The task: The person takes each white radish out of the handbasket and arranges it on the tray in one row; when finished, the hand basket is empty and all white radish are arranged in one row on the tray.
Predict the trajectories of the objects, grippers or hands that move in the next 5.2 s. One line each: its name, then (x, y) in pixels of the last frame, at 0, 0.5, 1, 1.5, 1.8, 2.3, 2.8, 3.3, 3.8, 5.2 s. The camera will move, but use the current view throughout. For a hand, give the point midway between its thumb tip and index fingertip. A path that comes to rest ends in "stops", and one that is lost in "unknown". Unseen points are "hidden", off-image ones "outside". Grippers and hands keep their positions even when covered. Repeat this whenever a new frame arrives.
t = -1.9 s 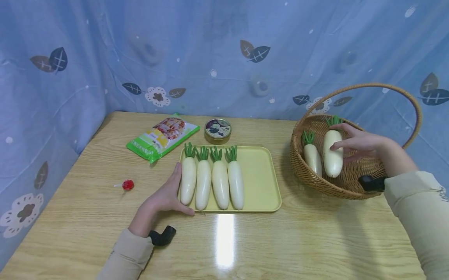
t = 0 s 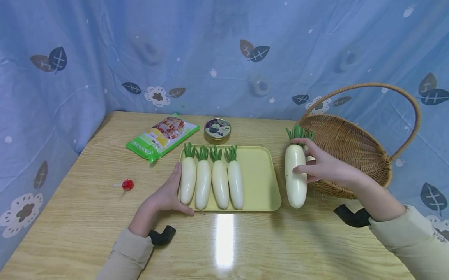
white radish with green top: (296, 174) (274, 179) (259, 185) (253, 184) stops
right hand: (295, 155) (271, 160) (256, 168) (249, 168) (246, 169) (245, 170) (250, 167) (262, 160) (274, 155) (310, 134)

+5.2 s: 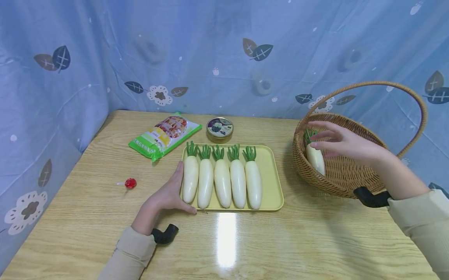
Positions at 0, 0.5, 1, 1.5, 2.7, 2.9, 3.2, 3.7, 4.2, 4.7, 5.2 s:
white radish with green top: (316, 159) (316, 159) (316, 159) (316, 159) (315, 159) (316, 159) (318, 158) (325, 153) (333, 151) (338, 153) (335, 160)
right hand: (314, 134) (316, 132) (317, 132) (318, 137) (312, 150) (313, 149) (316, 147) (322, 138) (331, 134) (337, 134) (334, 140)

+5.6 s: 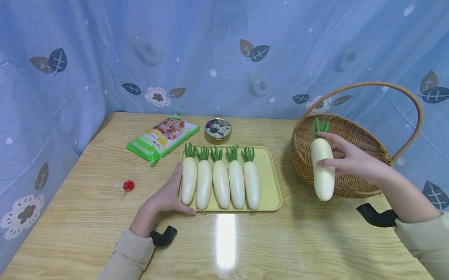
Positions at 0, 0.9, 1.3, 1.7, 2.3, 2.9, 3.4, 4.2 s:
white radish with green top: (323, 167) (290, 176) (281, 180) (274, 183) (269, 183) stops
right hand: (321, 147) (286, 155) (277, 160) (271, 165) (264, 168) (263, 169) (263, 170) (263, 173)

